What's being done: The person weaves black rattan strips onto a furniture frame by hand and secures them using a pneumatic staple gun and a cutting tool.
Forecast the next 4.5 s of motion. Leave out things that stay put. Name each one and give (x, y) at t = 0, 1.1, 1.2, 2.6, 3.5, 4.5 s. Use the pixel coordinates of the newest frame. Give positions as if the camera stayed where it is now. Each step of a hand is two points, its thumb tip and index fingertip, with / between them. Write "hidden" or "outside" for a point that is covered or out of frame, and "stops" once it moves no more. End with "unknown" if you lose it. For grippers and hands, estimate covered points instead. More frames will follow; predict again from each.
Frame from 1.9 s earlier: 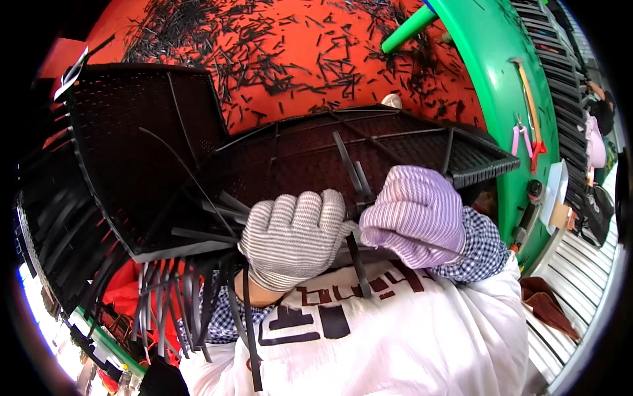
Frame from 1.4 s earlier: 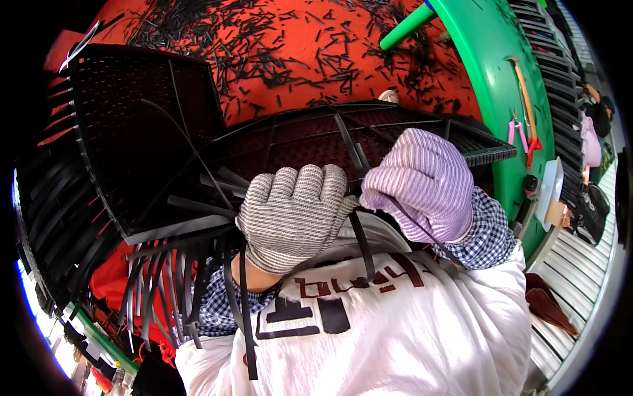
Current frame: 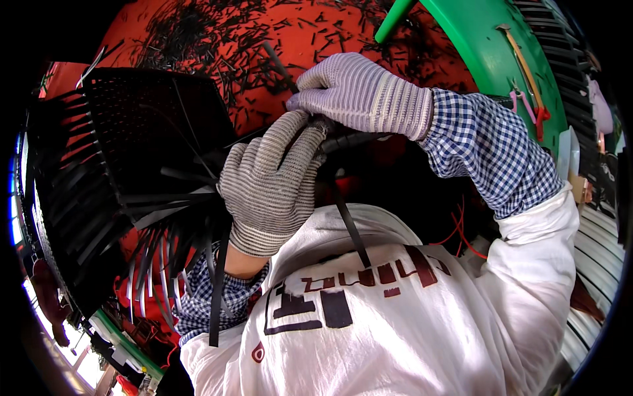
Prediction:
black woven furniture frame: (242, 144) (234, 156) (235, 156) (249, 149) (243, 151) (268, 145)
black rattan strip: (282, 71) (313, 136) (313, 137) (331, 164) (288, 81) (236, 127)
left hand: (309, 156)/(315, 123) (318, 122)/(332, 109) (319, 119)/(332, 110) (321, 141)/(316, 114) (294, 138)/(291, 120) (253, 117)/(249, 112)
right hand: (288, 105)/(308, 108) (334, 161)/(305, 156) (334, 160)/(306, 155) (342, 186)/(327, 175) (283, 102)/(288, 86) (525, 115)/(529, 113)

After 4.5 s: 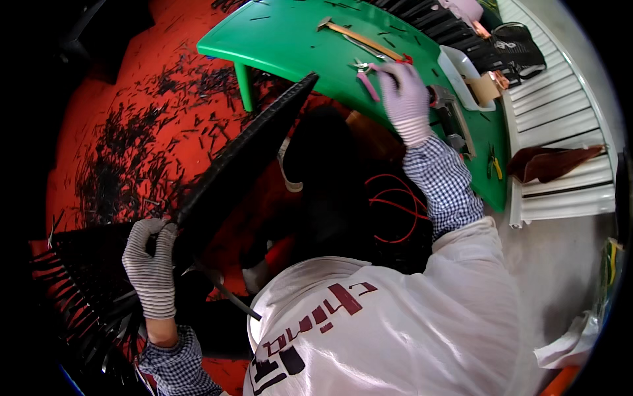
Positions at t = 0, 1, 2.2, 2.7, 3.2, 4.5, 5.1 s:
black woven furniture frame: (193, 223) (183, 229) (189, 226) (186, 229) (193, 217) (183, 219) (180, 224)
gray pneumatic staple gun: (450, 117) (464, 71) (259, 227) (256, 230) (417, 90) (410, 102) (410, 102)
pink-handled cutters: (366, 76) (366, 76) (366, 76) (366, 76) (366, 76) (223, 160) (236, 130)
black rattan strip: (166, 222) (165, 175) (171, 165) (166, 169) (157, 187) (159, 171) (149, 176)
left hand: (173, 209)/(169, 207) (190, 188)/(182, 189) (188, 173)/(180, 175) (184, 173)/(176, 178) (173, 181)/(169, 187) (169, 182)/(169, 184) (153, 175)/(159, 171)
right hand: (380, 57)/(383, 53) (466, 76)/(467, 68) (280, 228)/(253, 204) (277, 228)/(253, 204) (415, 106)/(426, 92) (236, 169)/(198, 147) (233, 139)/(216, 105)

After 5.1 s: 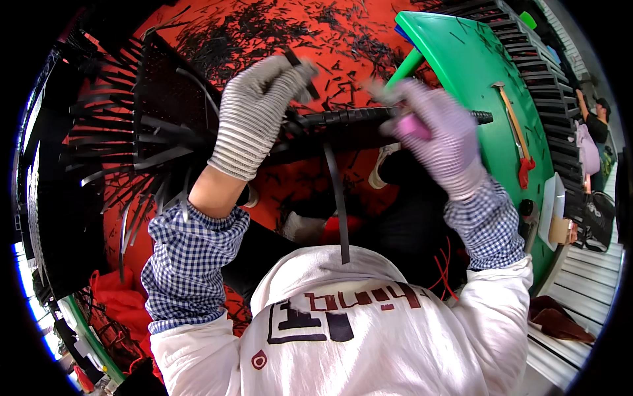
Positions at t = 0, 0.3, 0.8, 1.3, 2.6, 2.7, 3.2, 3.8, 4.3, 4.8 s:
black woven furniture frame: (287, 139) (300, 139) (278, 139) (262, 158) (261, 175) (260, 175) (257, 172) (262, 180) (262, 173) (259, 171)
pink-handled cutters: (401, 114) (523, 149) (516, 172) stops
black rattan strip: (338, 203) (338, 203) (338, 203) (388, 194) (301, 125) (300, 127) (296, 125) (338, 167) (335, 155) (326, 157)
left hand: (311, 77)/(312, 79) (306, 85)/(310, 66) (310, 105)/(315, 96) (317, 176)/(319, 147) (316, 186)/(325, 159) (316, 184)/(326, 159) (314, 181)/(322, 157) (317, 194)/(334, 163) (318, 177)/(334, 148) (303, 157)/(323, 141)
right hand: (402, 120)/(407, 81) (511, 137)/(529, 133) (348, 171)/(341, 142) (343, 175)/(341, 165) (311, 149)/(319, 149) (311, 148)/(317, 147) (301, 140)/(307, 137) (350, 161)/(346, 152) (338, 197)/(322, 188) (341, 189)/(328, 174)

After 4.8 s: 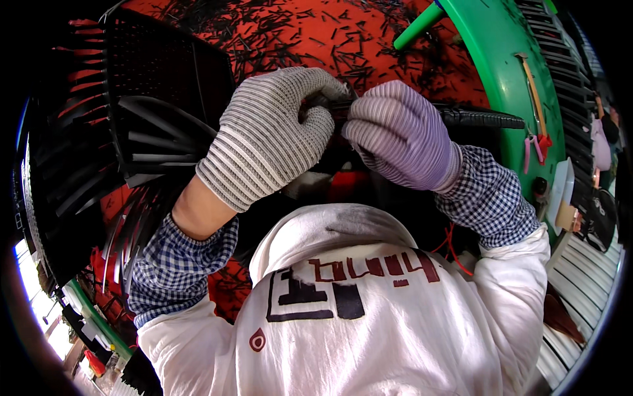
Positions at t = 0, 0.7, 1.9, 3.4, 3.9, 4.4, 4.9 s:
black woven furniture frame: (257, 124) (256, 113) (278, 114) (297, 109) (297, 110) (292, 117) (329, 106)
gray pneumatic staple gun: (539, 195) (539, 195) (568, 205) (367, 184) (368, 182) (386, 190) (538, 198)
black rattan strip: (348, 104) (311, 44) (309, 35) (324, 32) (326, 32) (320, 33) (282, 69)
left hand: (313, 105)/(337, 87) (330, 97)/(314, 94) (320, 65)/(310, 62) (340, 64)/(322, 53) (341, 62)/(322, 54) (332, 60)/(309, 60) (303, 99)/(286, 87)
right hand: (358, 145)/(344, 126) (317, 68)/(325, 67) (550, 207)/(562, 207) (401, 188)/(388, 152) (403, 188)/(390, 151) (416, 199)/(417, 162) (527, 208)/(537, 213)

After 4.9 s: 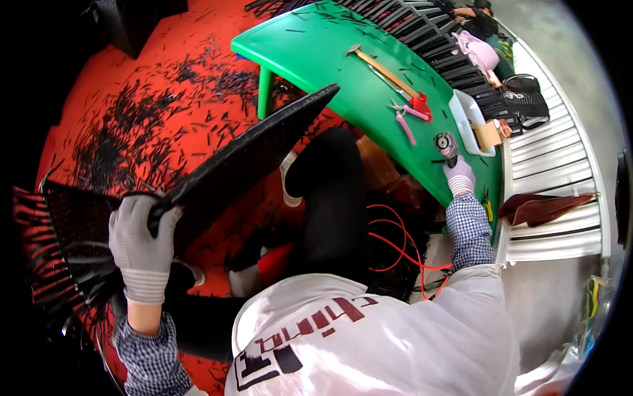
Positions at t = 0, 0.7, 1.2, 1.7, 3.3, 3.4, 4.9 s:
black woven furniture frame: (188, 203) (177, 212) (162, 235) (161, 238) (169, 253) (171, 253) (169, 261)
gray pneumatic staple gun: (447, 148) (443, 155) (438, 166) stops
pink-handled cutters: (405, 117) (398, 122) (191, 204) (186, 208) (412, 128) stops
black rattan strip: (146, 194) (168, 200) (184, 204) (184, 204) hidden hidden hidden
black rattan strip: hidden hidden hidden hidden (189, 179) (191, 180) (160, 201)
left hand: (169, 208)/(155, 205) (176, 211)/(166, 201) (178, 218)/(167, 200) (179, 219)/(169, 201) (194, 236)/(191, 224) (199, 238)/(192, 227) (218, 245)/(199, 239)
right hand: (442, 164)/(456, 160) (400, 129)/(403, 115) (249, 184)/(217, 154) (231, 189)/(197, 170) (194, 218)/(190, 211) (195, 218)/(192, 211) (180, 210)/(182, 211)

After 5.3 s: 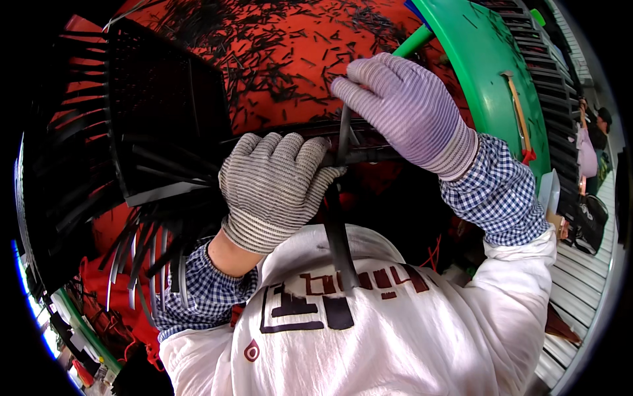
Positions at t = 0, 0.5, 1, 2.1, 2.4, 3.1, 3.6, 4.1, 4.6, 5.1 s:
black woven furniture frame: (262, 153) (260, 157) (257, 156) (271, 142) (267, 146) (273, 156) (304, 141) (287, 136) (287, 140) (279, 135)
gray pneumatic staple gun: (521, 222) (521, 222) (521, 222) (521, 222) (521, 222) (521, 222) (522, 221) (545, 231) (459, 210) (338, 215)
black rattan strip: (344, 129) (336, 140) (351, 166) (352, 124) hidden hidden hidden (303, 78) (303, 74) (301, 64)
left hand: (330, 166)/(316, 141) (322, 173)/(316, 133) (334, 170)/(323, 154) (304, 162)/(326, 136) (311, 167)/(315, 142) (294, 117)/(297, 111) (304, 108)/(297, 108) (323, 101)/(311, 97) (320, 98)/(303, 101) (320, 88)/(304, 88)
right hand: (359, 105)/(334, 83) (320, 126)/(315, 123) (340, 169)/(322, 146) (351, 197)/(346, 181) (327, 154)/(333, 141) (337, 85)/(341, 62) (518, 216)/(529, 216) (537, 230)/(548, 231) (434, 213)/(468, 167) (364, 221)/(357, 190)

